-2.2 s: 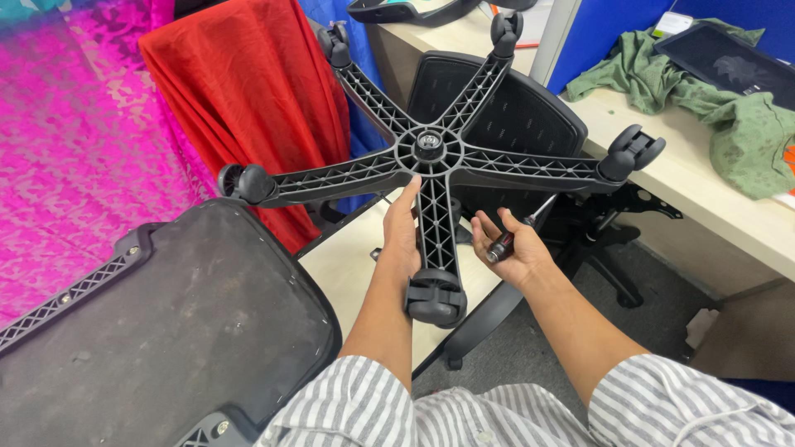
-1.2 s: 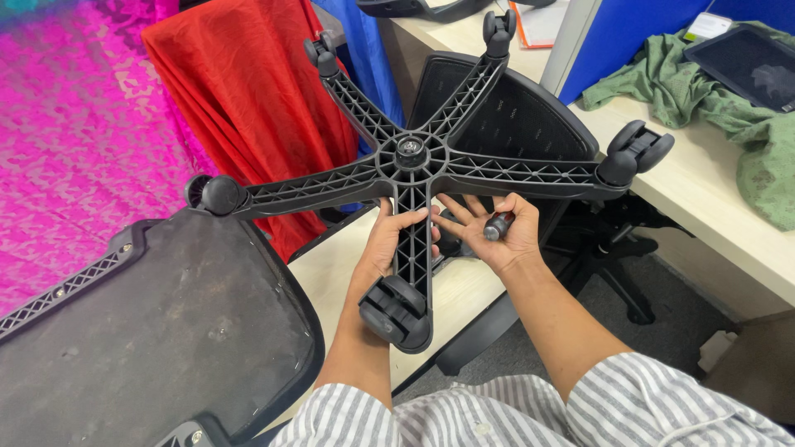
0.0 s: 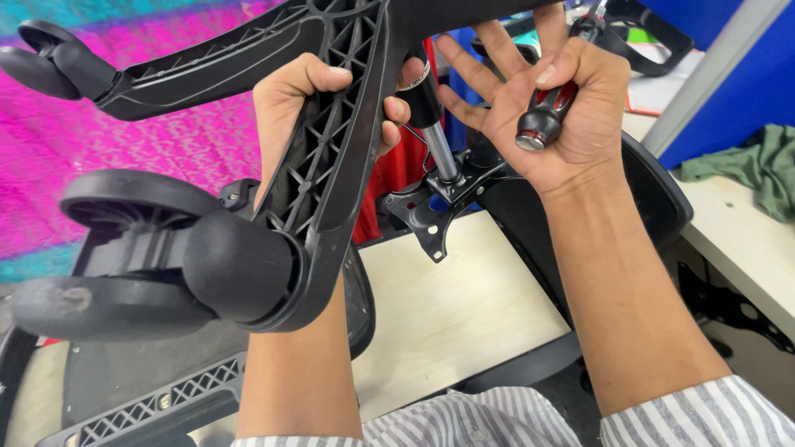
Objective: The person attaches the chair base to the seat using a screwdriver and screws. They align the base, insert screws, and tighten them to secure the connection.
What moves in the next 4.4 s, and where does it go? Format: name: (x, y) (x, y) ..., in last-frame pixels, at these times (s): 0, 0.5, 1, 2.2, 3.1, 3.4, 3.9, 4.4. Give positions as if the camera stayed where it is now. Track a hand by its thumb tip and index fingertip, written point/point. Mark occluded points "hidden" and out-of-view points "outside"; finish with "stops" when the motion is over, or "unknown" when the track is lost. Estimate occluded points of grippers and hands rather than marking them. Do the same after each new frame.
black five-leg chair base with gas lift and mounting plate: (391, 37) (89, 45) outside (171, 149) (180, 173) (177, 171) (170, 171) (164, 172)
red and black screwdriver: (556, 94) (287, 86) (129, 164) (308, 268) (290, 280) (289, 282) (291, 285) (321, 282)
left hand: (335, 76)/(417, 64) outside/(96, 48) outside (35, 228)/(91, 226) (175, 345)/(150, 359) (172, 342)/(152, 359) (167, 343)/(157, 344) (165, 342)/(158, 346)
right hand: (542, 87)/outside (267, 83)/outside (103, 157)/(75, 76) (294, 287)/(297, 275) (285, 292)/(298, 286) (286, 294)/(299, 287) (290, 301)/(297, 291) (304, 297)/(312, 298)

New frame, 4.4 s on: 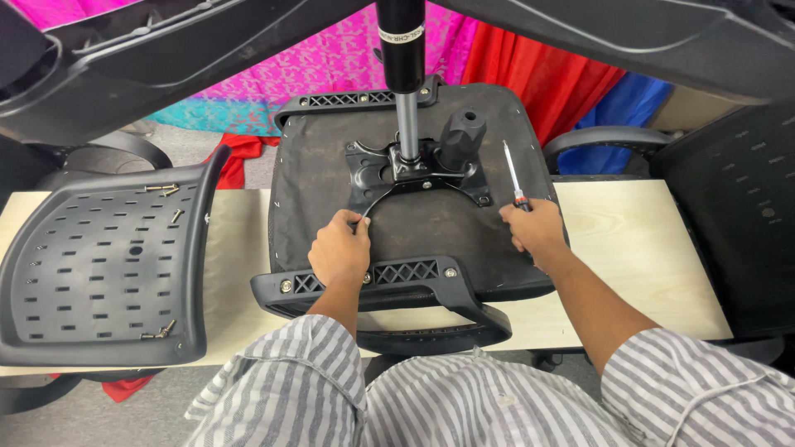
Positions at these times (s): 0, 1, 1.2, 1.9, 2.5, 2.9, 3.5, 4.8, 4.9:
red and black screwdriver: (520, 201) (511, 203) (523, 205) (499, 212) (496, 213) (504, 207) (509, 204) (474, 197) (472, 200)
right hand: (501, 211)/(502, 215) (502, 224)/(500, 198) (511, 226)/(504, 197) (495, 231)/(479, 198) (494, 234)/(478, 198) (496, 225)/(485, 200) (494, 216)/(489, 222) (471, 208)/(481, 204) (471, 211)/(482, 204)

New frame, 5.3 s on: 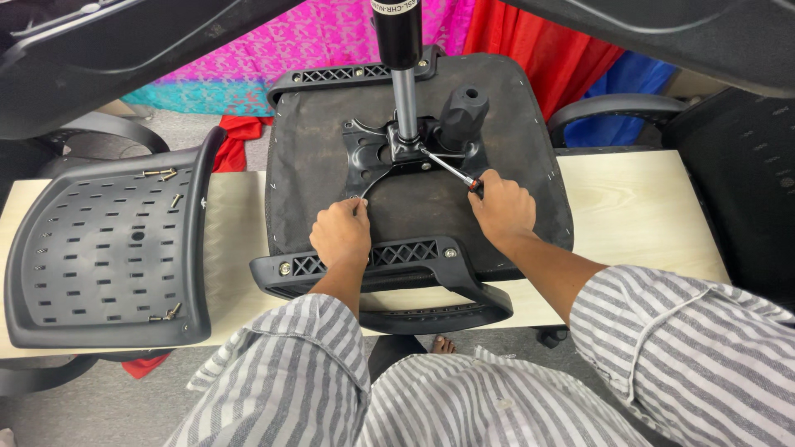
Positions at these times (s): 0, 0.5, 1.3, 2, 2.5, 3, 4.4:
black five-leg chair base with gas lift and mounting plate: (397, 22) (407, 33) (401, 22) (402, 13) (390, 8) (364, 5) (345, 19)
red and black screwdriver: (473, 184) (476, 185) (475, 185) (477, 183) (471, 180) (467, 179) (455, 186)

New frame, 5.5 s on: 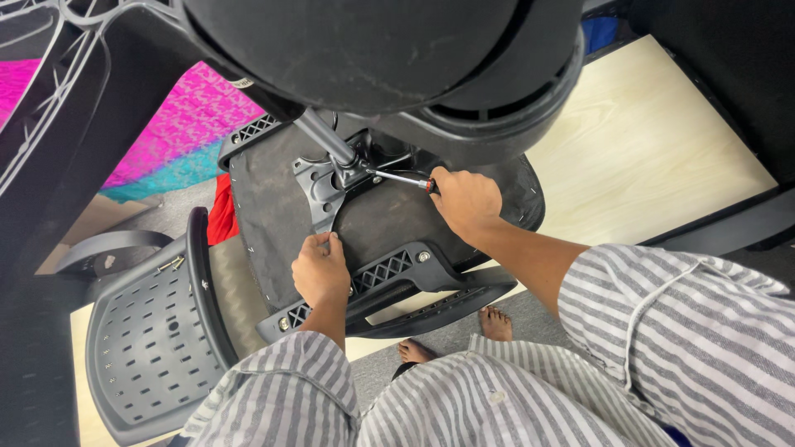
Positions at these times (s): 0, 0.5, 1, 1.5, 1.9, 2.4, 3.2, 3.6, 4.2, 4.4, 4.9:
red and black screwdriver: (427, 185) (429, 188) (435, 189) (435, 187) (433, 190) (437, 190) (438, 191) (434, 189) (403, 222) (369, 247) (294, 295)
left hand: (335, 237)/(329, 240) (334, 235)/(329, 238) (337, 234)/(334, 236) (338, 234)/(334, 236) (337, 236)/(333, 238) (339, 240)/(330, 245) (336, 238)/(334, 248) (335, 240)/(333, 251) (300, 277)/(293, 278) (273, 316)/(259, 309) (257, 393)/(248, 372)
right hand: (434, 197)/(441, 187) (437, 198)/(440, 186) (443, 201)/(443, 188) (443, 198)/(442, 186) (440, 199)/(440, 187) (442, 198)/(445, 186) (442, 198)/(446, 188) (438, 194)/(443, 186) (401, 227)/(401, 217) (362, 249)/(370, 242) (290, 300)/(294, 290)

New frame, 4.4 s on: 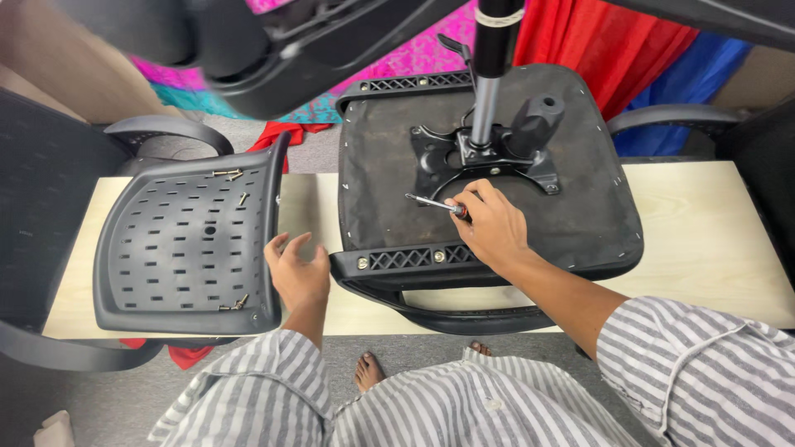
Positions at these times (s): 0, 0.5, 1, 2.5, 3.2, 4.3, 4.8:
red and black screwdriver: (456, 210) (366, 230) (374, 240) (423, 203) (468, 181) (489, 150) (477, 142)
small silver screw: hidden hidden hidden (342, 175) (413, 193) stops
left hand: (320, 247)/(308, 236) (253, 323)/(248, 300) (260, 313)/(257, 293) (341, 179)/(339, 179) (410, 193)/(404, 188) (406, 192)/(402, 178) (410, 194)/(407, 181)
right hand: (448, 210)/(458, 206) (362, 233)/(368, 226) (372, 246)/(377, 239) (406, 216)/(410, 222) (479, 186)/(499, 169) (483, 149)/(499, 131) (468, 143)/(482, 116)

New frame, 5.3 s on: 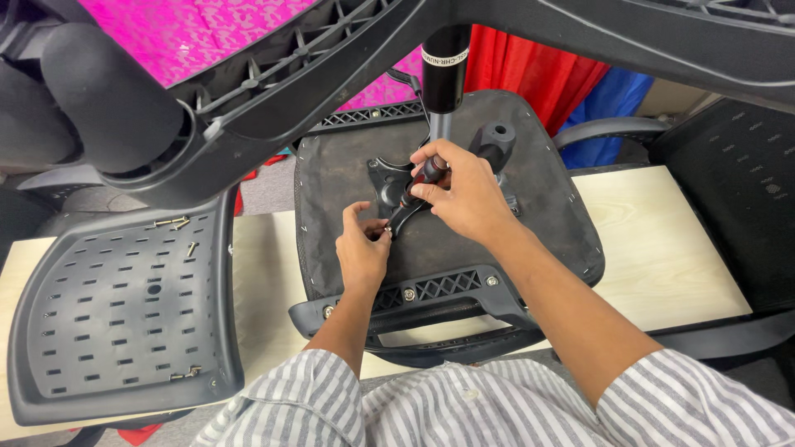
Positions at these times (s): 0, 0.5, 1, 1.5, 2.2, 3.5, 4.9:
red and black screwdriver: (420, 183) (413, 179) (418, 176) (407, 187) (424, 168) (404, 181) (396, 189)
left hand: (385, 231)/(364, 206) (387, 234)/(372, 212) (390, 232)/(378, 214) (388, 230)/(378, 217) (382, 234)/(370, 214) (385, 233)/(372, 220) (392, 229)/(386, 220)
right hand: (416, 190)/(415, 164) (404, 183)/(414, 151) (405, 166)/(419, 132) (396, 165)/(408, 149) (426, 157)/(443, 129) (400, 176)/(401, 143) (394, 187)/(392, 153)

